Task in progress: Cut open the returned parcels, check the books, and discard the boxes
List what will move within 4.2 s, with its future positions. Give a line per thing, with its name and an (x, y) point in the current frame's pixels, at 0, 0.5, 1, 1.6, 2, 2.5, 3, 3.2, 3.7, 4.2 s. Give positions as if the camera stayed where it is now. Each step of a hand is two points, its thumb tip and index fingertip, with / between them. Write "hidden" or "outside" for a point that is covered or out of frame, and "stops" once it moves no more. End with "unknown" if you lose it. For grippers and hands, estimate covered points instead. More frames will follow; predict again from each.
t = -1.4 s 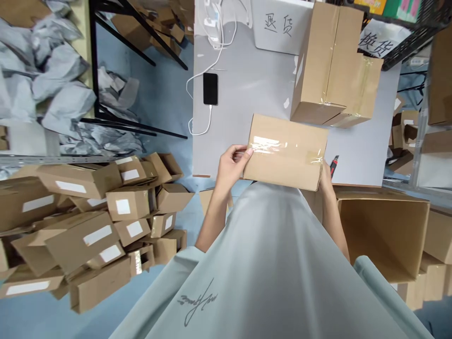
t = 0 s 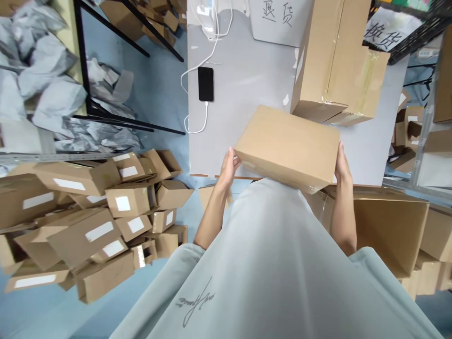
long taped cardboard parcel: (287, 148) (283, 151) (283, 152) (283, 152) (283, 152) (283, 152) (279, 152) (283, 142) (291, 143) (282, 140)
large cardboard box with white label: (329, 58) (329, 58) (343, 70) (357, 82) (366, 67) stops
smaller yellow-taped cardboard box: (366, 88) (366, 88) (369, 91) (418, 89) (413, 81) stops
red and black utility knife: (333, 169) (333, 169) (333, 169) (333, 169) (333, 169) (329, 163) (329, 148) (338, 149) (334, 148) (293, 138)
left hand: (233, 147)/(241, 150) (243, 153)/(239, 152) unknown

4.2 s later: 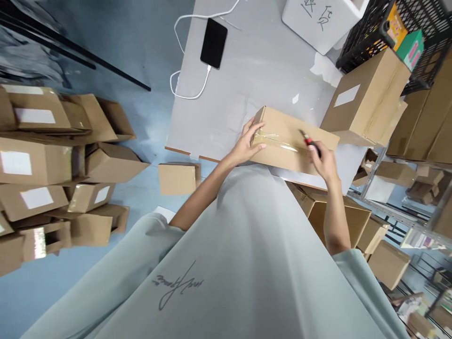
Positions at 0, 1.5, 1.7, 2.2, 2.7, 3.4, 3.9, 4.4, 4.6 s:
long taped cardboard parcel: (291, 141) (291, 140) (291, 138) (292, 139) (290, 139) (275, 125) (307, 148) (314, 151) (312, 148)
red and black utility knife: (311, 143) (272, 137) (272, 135) (290, 141) (340, 159) (319, 153) (355, 162) (362, 165) (321, 161)
left hand: (267, 147)/(263, 123) (266, 146)/(265, 124) (266, 145)/(265, 123) (264, 144)/(262, 121) (264, 141)/(255, 118) (223, 125)/(212, 110) (275, 146)/(270, 134) (303, 126)/(302, 111) (297, 125)/(297, 111)
right hand: (311, 146)/(307, 148) (271, 140)/(279, 142) (269, 137)/(277, 140) (291, 145)/(296, 146) (342, 162)/(346, 163) (318, 149)/(312, 154) (348, 160)/(344, 162) (352, 165)/(350, 160) (318, 167)/(324, 152)

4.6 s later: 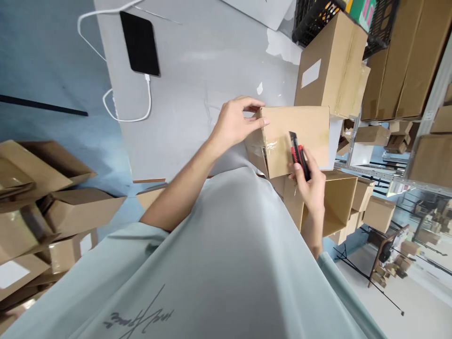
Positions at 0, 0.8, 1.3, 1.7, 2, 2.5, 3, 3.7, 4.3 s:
long taped cardboard parcel: (290, 140) (291, 141) (294, 145) (297, 149) (294, 146) (297, 146) stops
red and black utility knife: (299, 155) (277, 156) (275, 159) (278, 166) (278, 163) (286, 172) (284, 165) (288, 166) (276, 170)
left hand: (267, 124)/(264, 107) (276, 122)/(273, 113) (280, 126)/(275, 118) (277, 127)/(276, 117) (277, 125)/(274, 114) (277, 125)/(276, 116) (279, 125)/(276, 116) (279, 125)/(274, 117) (284, 127)/(274, 115)
right hand: (298, 164)/(301, 145) (279, 167)/(277, 146) (276, 174)/(278, 151) (280, 179)/(280, 157) (280, 172)/(276, 152) (288, 180)/(283, 162) (288, 174)/(282, 154) (292, 174)/(285, 157) (281, 189)/(274, 163)

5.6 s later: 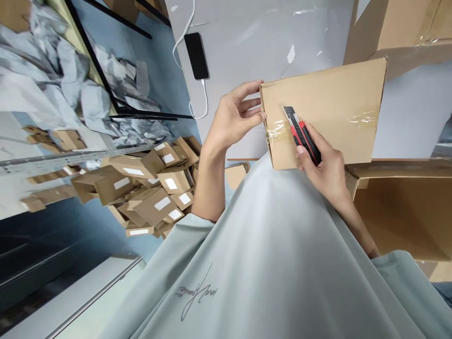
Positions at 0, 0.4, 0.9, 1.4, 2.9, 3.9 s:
long taped cardboard parcel: (322, 115) (322, 115) (324, 121) (321, 126) (321, 138) (259, 125)
red and black utility knife: (302, 135) (301, 135) (288, 146) (279, 147) (419, 148) (334, 140)
left hand: (269, 120)/(264, 84) (270, 124)/(264, 83) (273, 122)/(270, 93) (274, 123)/(275, 93) (280, 118)/(285, 90) (323, 102)/(326, 78)
right hand: (290, 155)/(298, 120) (299, 147)/(300, 119) (296, 157)/(286, 131) (283, 172)/(282, 138) (396, 166)/(416, 135) (323, 154)/(344, 121)

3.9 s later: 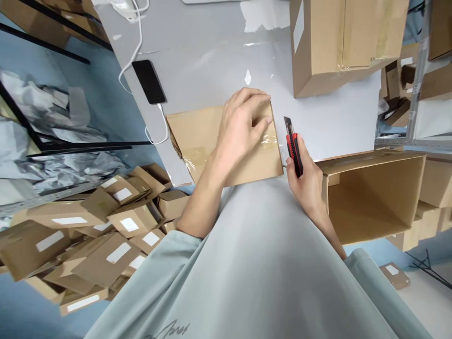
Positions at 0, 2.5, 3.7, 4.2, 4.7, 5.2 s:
long taped cardboard parcel: (223, 143) (273, 131) (249, 138) (251, 135) (254, 133) (263, 135)
red and black utility knife: (293, 147) (326, 125) (238, 148) (233, 148) (232, 147) (241, 144)
left hand: (277, 117)/(276, 98) (227, 128)/(231, 129) (230, 159)/(224, 133) stops
right hand: (287, 161)/(297, 130) (316, 130)/(324, 138) (239, 151)/(237, 141) (240, 150)/(236, 142) (239, 154)/(231, 140) (240, 156)/(240, 142)

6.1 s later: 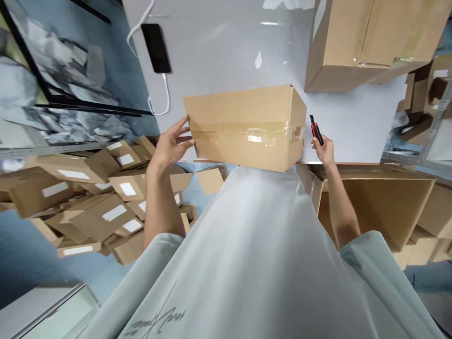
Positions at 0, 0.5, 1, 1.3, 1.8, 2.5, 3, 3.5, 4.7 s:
long taped cardboard parcel: (245, 128) (256, 121) (245, 130) (224, 129) (223, 131) (204, 131) (208, 134) (217, 129) (219, 126)
red and black utility knife: (316, 131) (326, 125) (321, 132) (211, 158) (184, 152) (183, 175) (268, 179) (293, 161) (284, 168)
left hand: (203, 141)/(190, 115) (209, 139)/(205, 121) (194, 113)/(204, 102) (188, 103)/(182, 79) (198, 104)/(191, 84) (183, 100)/(182, 84) (165, 105)/(172, 82) (270, 146)/(281, 132) (268, 148)/(276, 134)
right hand: (312, 136)/(311, 139) (317, 135)/(317, 128) (305, 149)/(315, 134) (205, 176)/(217, 145) (180, 168)/(190, 139) (177, 206)/(191, 171) (254, 192)/(282, 164) (291, 178)/(300, 149) (285, 185)/(286, 165)

